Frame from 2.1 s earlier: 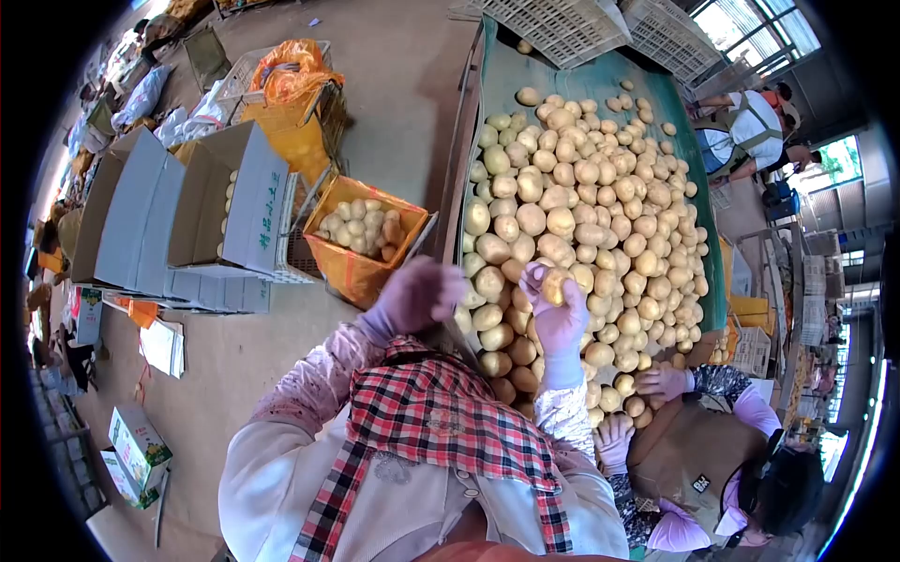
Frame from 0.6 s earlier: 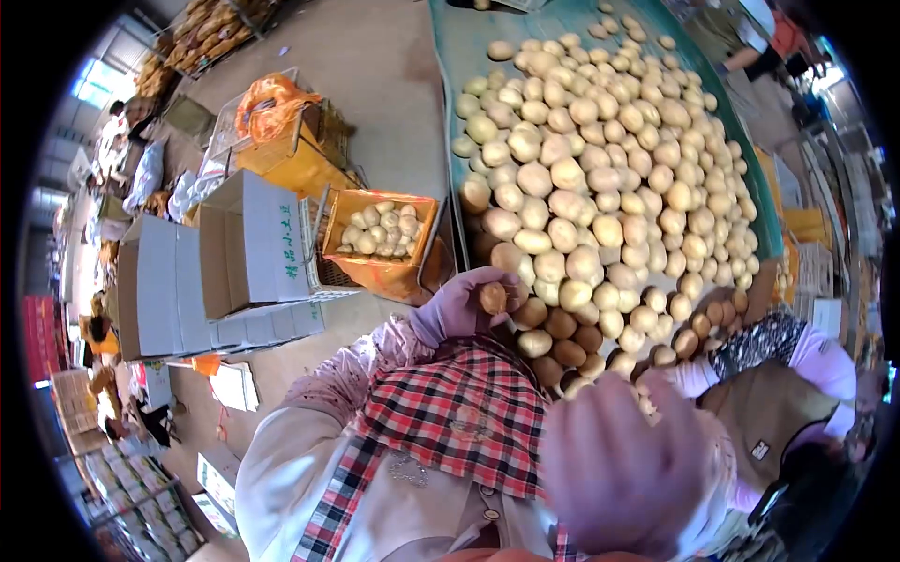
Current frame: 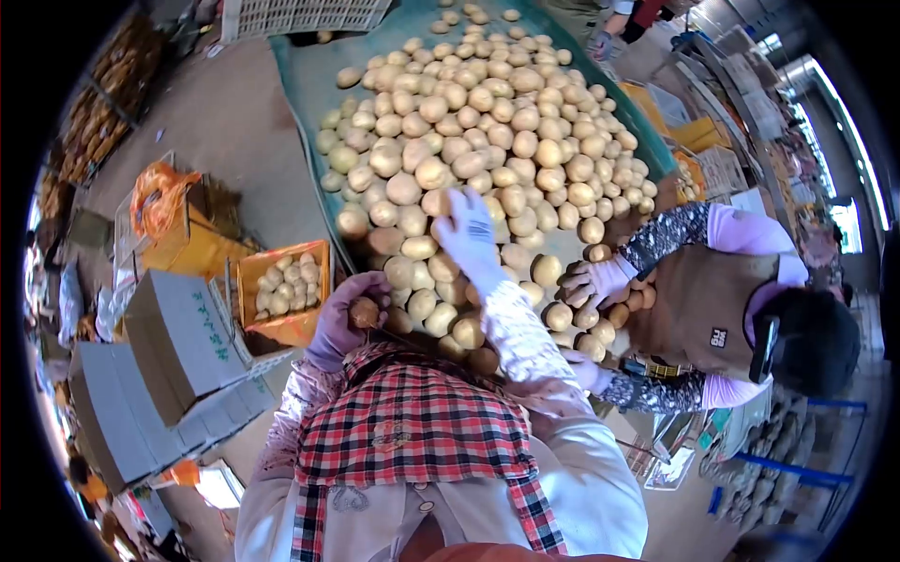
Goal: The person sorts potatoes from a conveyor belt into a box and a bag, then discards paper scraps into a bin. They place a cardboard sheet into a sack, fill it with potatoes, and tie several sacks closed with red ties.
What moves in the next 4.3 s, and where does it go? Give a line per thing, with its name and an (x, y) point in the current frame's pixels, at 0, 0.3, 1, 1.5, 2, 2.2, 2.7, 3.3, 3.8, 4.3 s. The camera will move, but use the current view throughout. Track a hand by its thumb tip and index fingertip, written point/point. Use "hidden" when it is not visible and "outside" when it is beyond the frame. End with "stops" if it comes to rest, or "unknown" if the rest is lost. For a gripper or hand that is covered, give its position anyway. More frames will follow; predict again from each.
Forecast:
small potato: (364, 312) (370, 311) (379, 284) hidden hidden hidden hidden (267, 336) (309, 329) (347, 398)
left hand: (363, 289)/(382, 284) (374, 290)/(388, 274) (382, 258)/(392, 248) (404, 168)/(404, 144) (426, 159)/(423, 141) (408, 188)/(406, 183) (395, 168)/(396, 151) (259, 310)/(267, 314) (277, 320)/(305, 302) (335, 384)/(345, 375)
right hand: (441, 219)/(451, 193) (445, 256)/(447, 247) (418, 231)/(409, 213) (521, 220)/(507, 217) (524, 222)/(504, 212) (522, 222)/(512, 213) (504, 246)/(509, 224) (522, 249)/(522, 242) (468, 291)/(471, 268) (462, 324)/(458, 315)

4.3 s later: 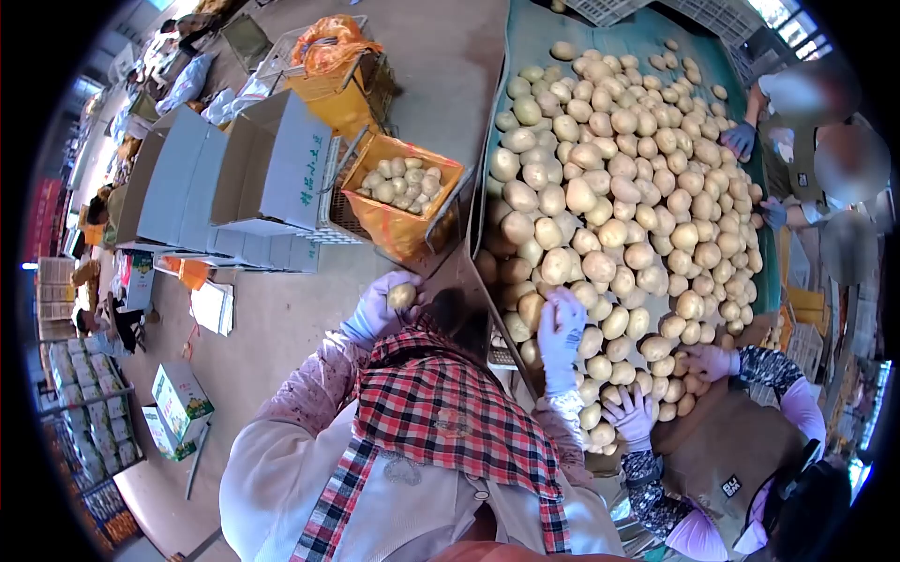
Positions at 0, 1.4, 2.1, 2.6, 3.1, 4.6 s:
small potato: (402, 296) (390, 191) (370, 176) (390, 212) hidden hidden
grey-green woven sack of potatoes: hidden (591, 416) (591, 416) (591, 416) (591, 416) (581, 457)
left hand: (402, 277)/(416, 277) (384, 181)/(393, 172) (339, 170)/(369, 163) (385, 198)/(390, 203) (405, 202)/(416, 203) (566, 456)/(570, 454)
right hand: (548, 304)/(550, 293) (530, 319)/(549, 308) (530, 321)/(552, 315) (531, 323)/(552, 316) (549, 322)/(563, 312) (575, 471)/(579, 479)

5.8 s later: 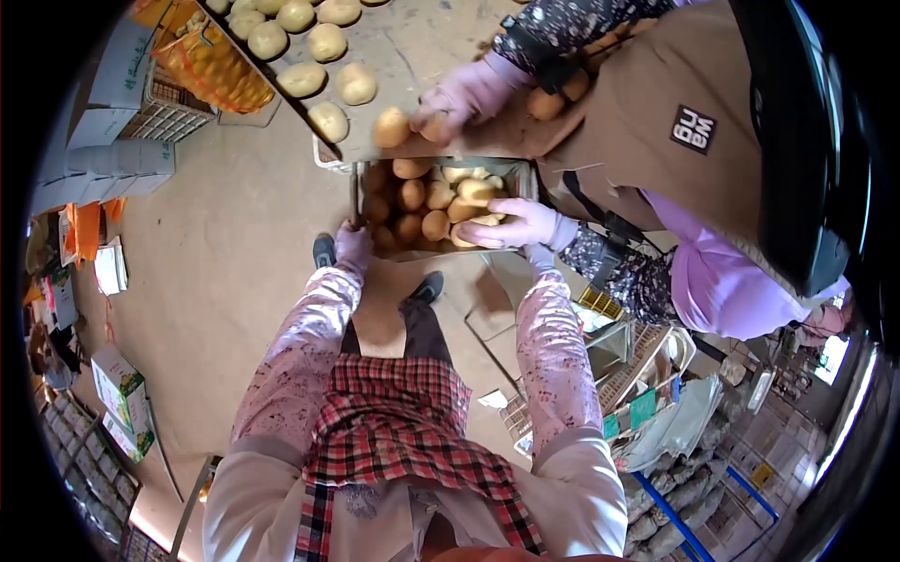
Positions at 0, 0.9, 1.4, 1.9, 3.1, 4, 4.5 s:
grey-green woven sack of potatoes: (443, 207) (420, 250) (396, 294) (424, 370) (450, 474) (477, 450) (485, 433)
metal sack stand: (439, 211) (422, 246) (402, 292) (422, 373) (455, 479) (481, 458) (490, 443)
left hand: (365, 226)/(364, 227) (351, 261)/(352, 268) (338, 319)/(337, 325) (379, 415)/(382, 418) (439, 507)/(441, 510) (464, 495)/(459, 492) (449, 469)/(446, 474)
right hand: (503, 213)/(508, 224) (510, 258)/(505, 284) (490, 291)/(482, 314) (487, 377)/(490, 376) (502, 473)/(505, 473) (542, 460)/(541, 463) (539, 445)/(540, 447)

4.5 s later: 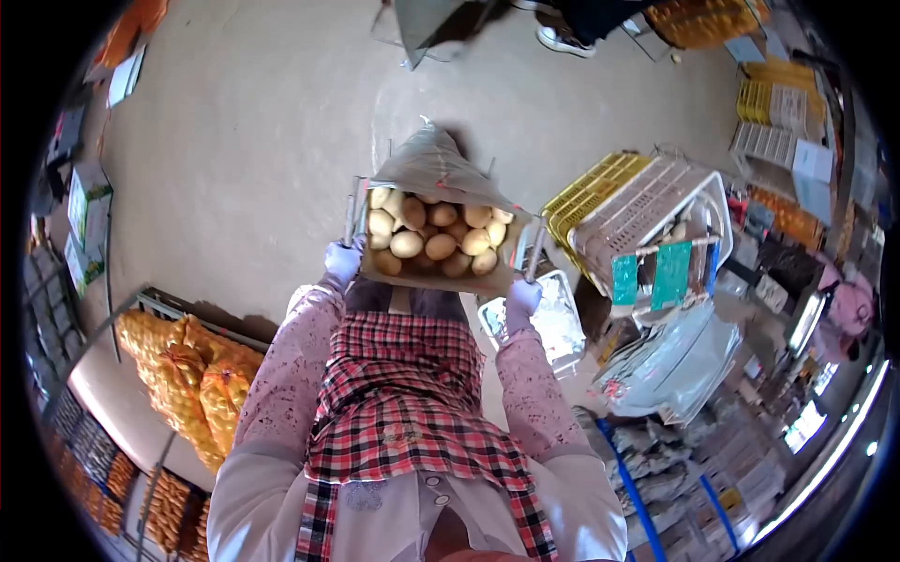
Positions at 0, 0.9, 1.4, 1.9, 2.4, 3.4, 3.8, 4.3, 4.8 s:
grey-green woven sack of potatoes: (439, 218) (437, 218) (437, 218) (439, 215) (440, 222) (439, 214) (437, 255) (398, 360) (381, 417)
left hand: (363, 238)/(359, 252) (327, 228)/(331, 233) (349, 177)/(348, 168) (418, 170)/(412, 162) (419, 173)/(411, 167) (436, 151)/(438, 147) (417, 205)/(411, 212) (359, 338)/(353, 339) (381, 419)/(379, 412)
right hand: (516, 277)/(516, 285) (410, 235)/(420, 222) (345, 285)/(358, 273) (325, 297)/(321, 295) (515, 304)/(513, 303) (425, 296)/(422, 297) (433, 334)/(426, 335) (386, 444)/(379, 447) (378, 439)/(374, 442)

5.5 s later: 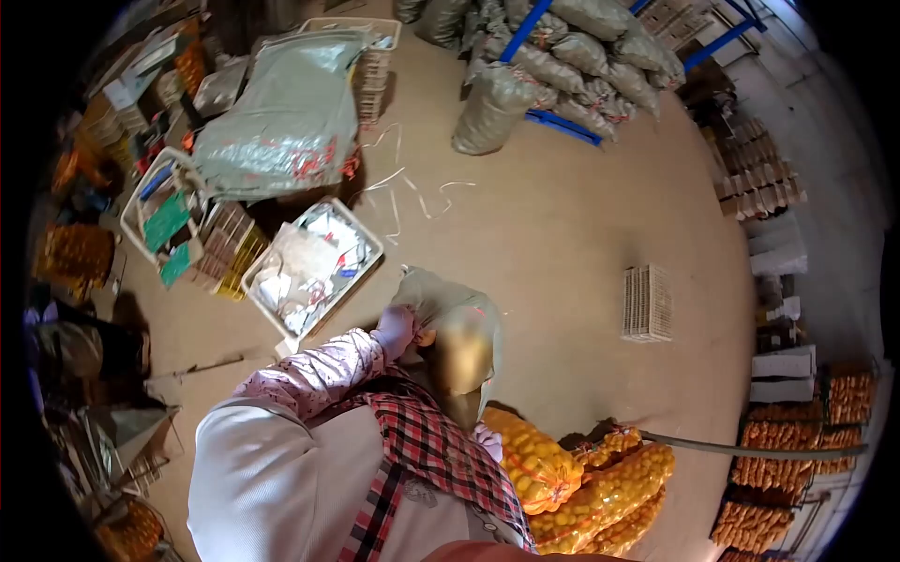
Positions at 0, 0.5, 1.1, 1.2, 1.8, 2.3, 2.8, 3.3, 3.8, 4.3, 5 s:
grey-green woven sack of potatoes: (450, 337) (480, 262) (493, 180) (492, 168) (491, 163) (485, 168) (480, 159) stops
crumpled paper scraps: hidden hidden hidden hidden hidden hidden hidden (330, 212) (326, 231) (323, 230) (313, 222)
left hand: (412, 312)/(414, 316) (465, 184)/(468, 195) (459, 113)/(463, 117) (461, 107)/(466, 111) (476, 104)/(478, 105) (484, 110)/(476, 108) (450, 198)/(450, 196) (396, 231)/(396, 229) (440, 270)/(441, 269) (415, 254)/(414, 253) (349, 213)/(348, 224)
right hand: (470, 438)/(471, 437) (528, 327)/(530, 325) (552, 143)/(560, 145) (559, 118)/(564, 123) (538, 114)/(537, 113) (520, 112)/(519, 112) (535, 106)/(535, 106) (418, 154)/(420, 157) (330, 221)/(322, 218) (322, 223)/(325, 222) (333, 218)/(333, 225)

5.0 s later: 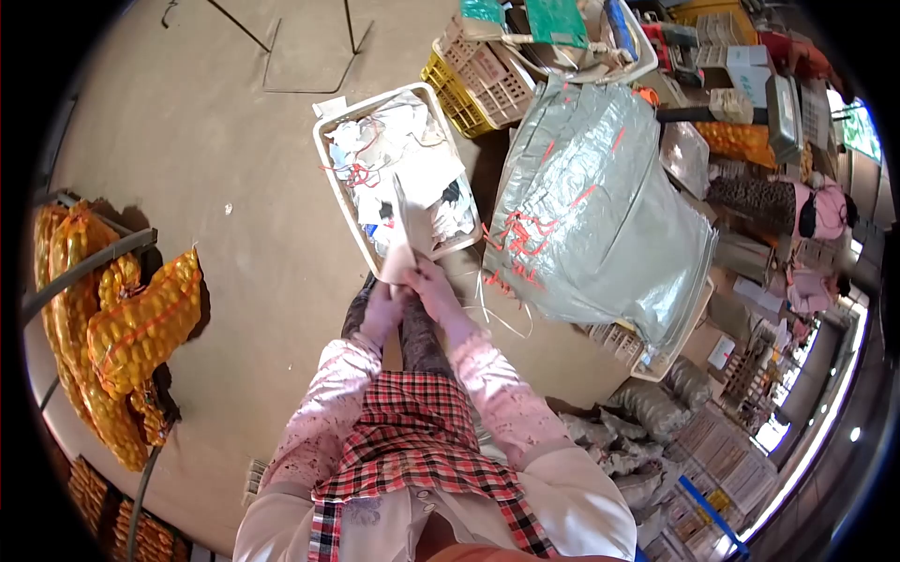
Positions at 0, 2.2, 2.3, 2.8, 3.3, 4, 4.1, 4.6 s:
crumpled paper scraps: (404, 239) (384, 244) (392, 234) (383, 274) (312, 272) (340, 247) (331, 254) hidden
large white paper sheet: hidden hidden hidden hidden (502, 250) (416, 255) (408, 256) (413, 238)
left hand: (411, 287)/(403, 275) (384, 289)/(387, 278) (388, 293)/(393, 280) (387, 296)/(384, 272) (329, 271)/(326, 262) (381, 305)/(382, 303) (374, 305)/(373, 305) (339, 300)/(348, 293)
right hand: (404, 269)/(399, 260) (466, 297)/(465, 288) (429, 308)/(436, 302) (425, 294)/(424, 294) (547, 264)/(528, 252) (472, 286)/(466, 273) (474, 285)/(492, 261) (525, 257)/(519, 256)

